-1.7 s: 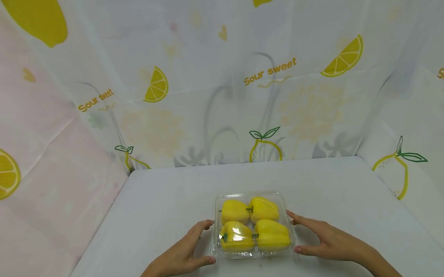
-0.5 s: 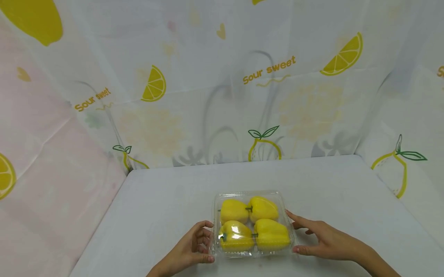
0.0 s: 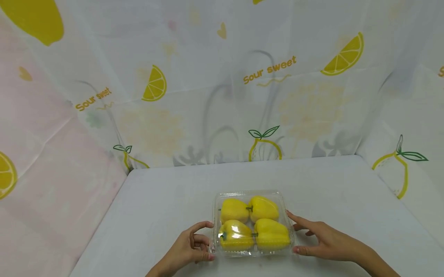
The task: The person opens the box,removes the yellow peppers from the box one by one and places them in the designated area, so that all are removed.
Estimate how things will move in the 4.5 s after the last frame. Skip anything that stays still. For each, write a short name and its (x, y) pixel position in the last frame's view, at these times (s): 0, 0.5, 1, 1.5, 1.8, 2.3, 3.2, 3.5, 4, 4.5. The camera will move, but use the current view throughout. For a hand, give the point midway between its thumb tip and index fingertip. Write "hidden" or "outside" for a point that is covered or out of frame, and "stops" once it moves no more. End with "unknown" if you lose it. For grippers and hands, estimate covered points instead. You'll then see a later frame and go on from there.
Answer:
right hand: (287, 230) (287, 230) (288, 231) (290, 241) (291, 248) (290, 252) (293, 254) (294, 253) stops

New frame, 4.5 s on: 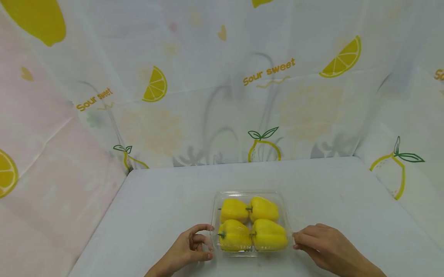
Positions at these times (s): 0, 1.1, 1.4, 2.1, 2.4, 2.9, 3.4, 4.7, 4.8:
right hand: (293, 249) (290, 184) (286, 175) (278, 175) (274, 180) (272, 184) (273, 186) (278, 192) (278, 194)

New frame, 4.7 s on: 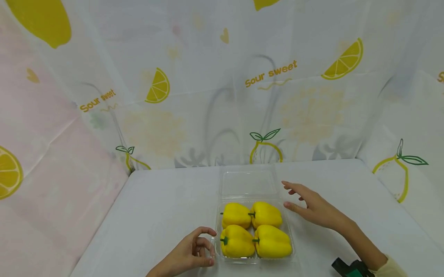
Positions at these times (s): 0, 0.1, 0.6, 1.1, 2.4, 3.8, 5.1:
right hand: (280, 194) (279, 196) (278, 206) (275, 213) (269, 232) (264, 242) (268, 236)

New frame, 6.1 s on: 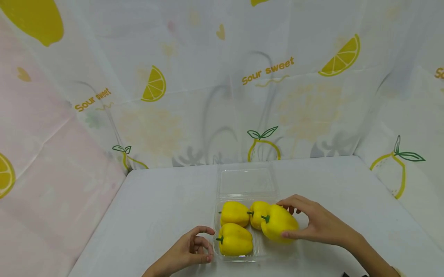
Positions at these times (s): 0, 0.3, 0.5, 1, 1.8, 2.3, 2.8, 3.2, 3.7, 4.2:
yellow bell pepper: (280, 224) (288, 217) (292, 213) (300, 204) (305, 208) (304, 211) stops
right hand: (277, 221) (285, 214) (289, 211) (298, 201) (301, 203) (300, 206) (296, 206) (300, 206) (302, 202) (294, 202)

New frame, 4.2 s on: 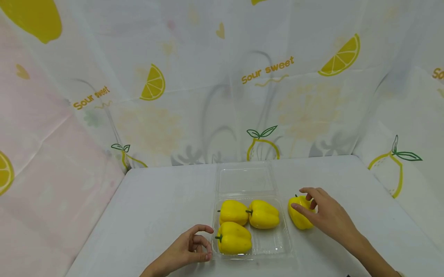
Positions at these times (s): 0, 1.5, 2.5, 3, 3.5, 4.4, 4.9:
right hand: (293, 201) (257, 222) (243, 228) (236, 235) (232, 237) unknown

